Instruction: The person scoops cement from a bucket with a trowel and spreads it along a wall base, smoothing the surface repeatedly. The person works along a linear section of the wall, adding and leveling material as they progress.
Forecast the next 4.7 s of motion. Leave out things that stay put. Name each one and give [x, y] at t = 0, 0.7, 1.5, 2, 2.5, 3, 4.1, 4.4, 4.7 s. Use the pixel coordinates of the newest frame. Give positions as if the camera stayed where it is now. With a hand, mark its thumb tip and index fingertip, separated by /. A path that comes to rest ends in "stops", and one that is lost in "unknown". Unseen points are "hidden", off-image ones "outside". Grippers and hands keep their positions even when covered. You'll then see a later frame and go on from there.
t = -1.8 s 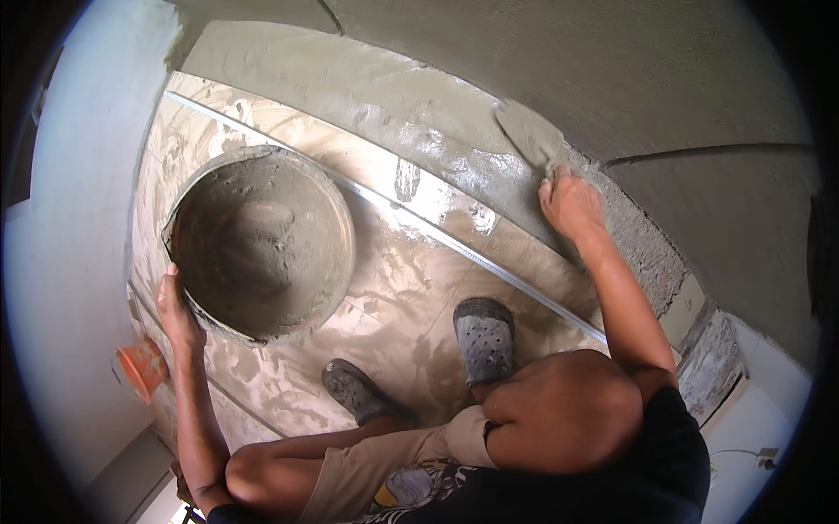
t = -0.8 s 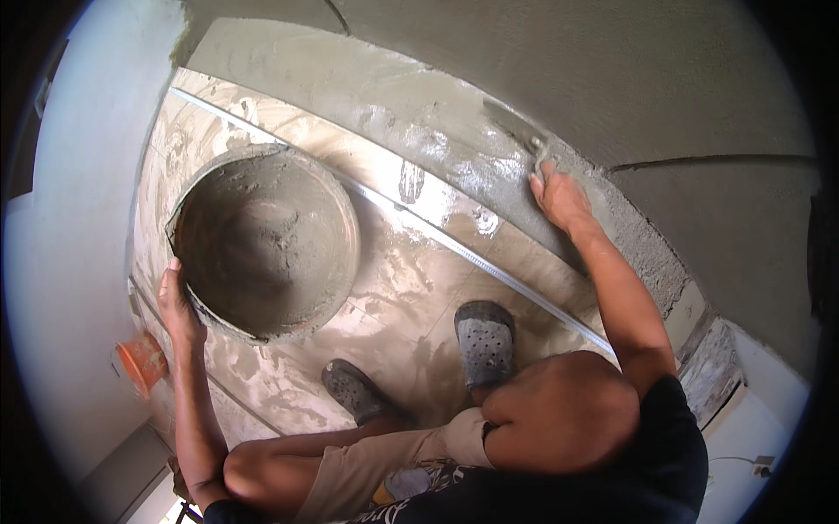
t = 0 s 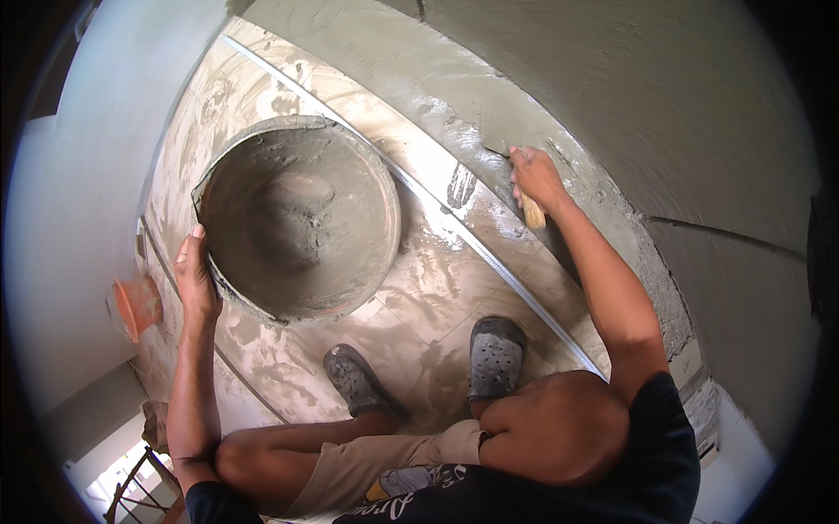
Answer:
trowel with wooden handle: [505, 149] [510, 168] [604, 241] [594, 217] [622, 277] [625, 258] [654, 277] [647, 256] [648, 267]
right hand: [510, 148]/[511, 168] [528, 175]/[537, 178] [610, 260]/[612, 264] [599, 249]/[605, 249] [624, 297]/[625, 304] [632, 276]/[628, 285] [645, 311]/[652, 308] [641, 295]/[647, 292] [644, 303]/[650, 301]

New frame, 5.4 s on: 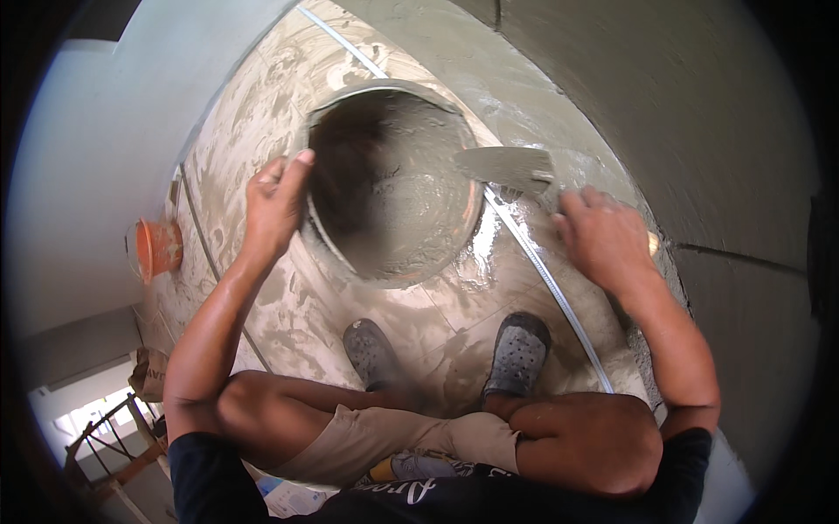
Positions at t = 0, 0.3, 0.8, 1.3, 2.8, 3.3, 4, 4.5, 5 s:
cement-coated bucket: [391, 183] [411, 186] [428, 183] [417, 184] [370, 164] [373, 164] [370, 165] stops
trowel with wooden handle: [524, 173] [452, 166] [448, 249] [659, 265] [634, 240] [650, 282] [616, 236] [640, 236] [601, 213]
left hand: [309, 150]/[295, 187] [358, 139]/[330, 182] [383, 113]/[358, 139] [359, 116]/[320, 144] [285, 112]/[291, 126] [290, 110]/[293, 128] [287, 111]/[290, 128] [283, 112]/[295, 119] [280, 112]/[292, 116]
right hand: [570, 220]/[575, 211] [482, 208]/[485, 195] [484, 266]/[491, 273] [654, 307]/[653, 306] [641, 259]/[640, 263] [653, 300]/[650, 304] [630, 253]/[623, 261] [649, 255]/[649, 257] [602, 228]/[597, 236]

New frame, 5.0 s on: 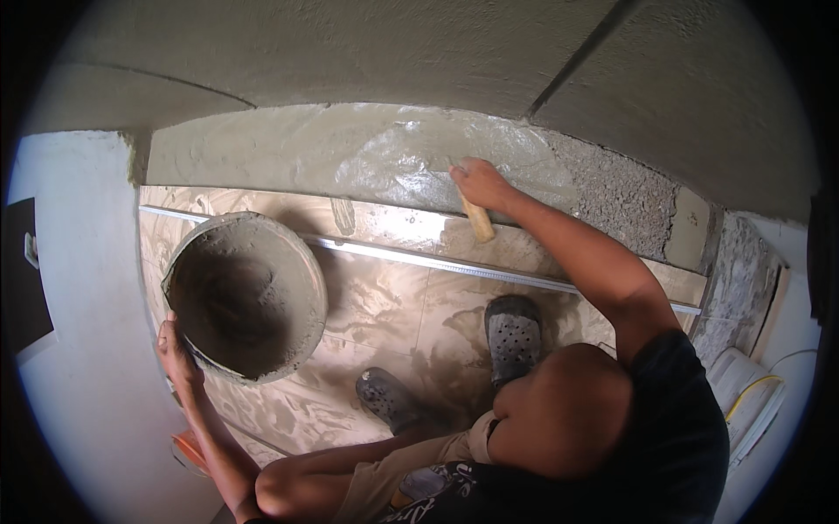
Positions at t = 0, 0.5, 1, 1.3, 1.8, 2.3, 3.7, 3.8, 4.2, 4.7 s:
cement-coated bucket: [245, 296] [243, 296] [241, 296] [239, 295] [244, 297] [244, 302] [244, 317] stops
trowel with wooden handle: [442, 160] [472, 159] [557, 176] [548, 181] [550, 168] [480, 188] [419, 187] [426, 188] [526, 203] [374, 168]
left hand: [168, 315]/[179, 309] [165, 313]/[177, 305] [164, 315]/[177, 308] [162, 316]/[175, 307] [165, 321]/[179, 314] [167, 325]/[179, 320] [167, 347]/[178, 337] [167, 349]/[179, 339] [165, 346]/[178, 335] [175, 351]/[185, 340]
right hand: [452, 171]/[460, 178] [494, 162]/[497, 165] [573, 189]/[576, 195] [566, 199]/[568, 208] [570, 186]/[574, 184] [501, 185]/[507, 181] [431, 188]/[441, 184] [441, 189]/[451, 186] [556, 202]/[563, 199] [398, 170]/[411, 166]

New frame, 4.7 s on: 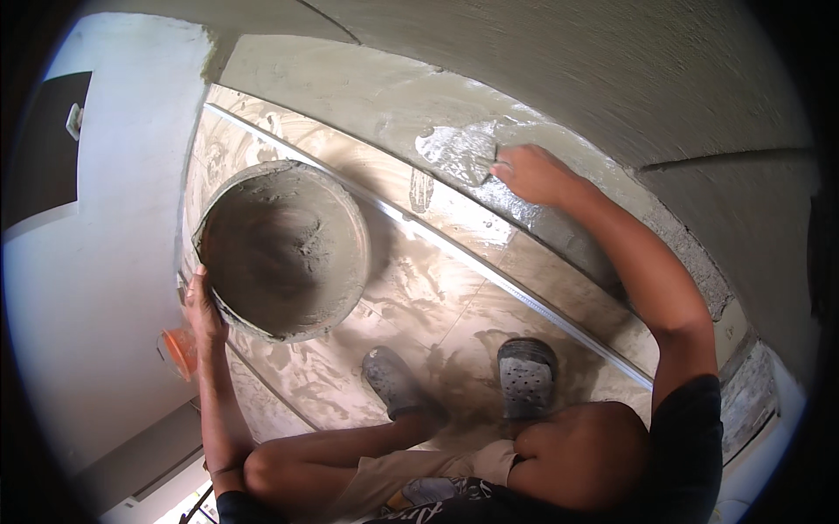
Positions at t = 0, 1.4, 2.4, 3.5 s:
cement-coated bucket: [282, 250] [375, 290] [368, 311] [377, 309]
trowel with wooden handle: [469, 155] [555, 279] [402, 295] [368, 243]
left hand: [197, 268]/[211, 258] [293, 236]/[284, 266] [312, 258]/[292, 284] [325, 247]/[303, 278]
right hand: [494, 169]/[506, 168] [601, 339]/[610, 314] [442, 333]/[441, 317] [419, 296]/[409, 265]

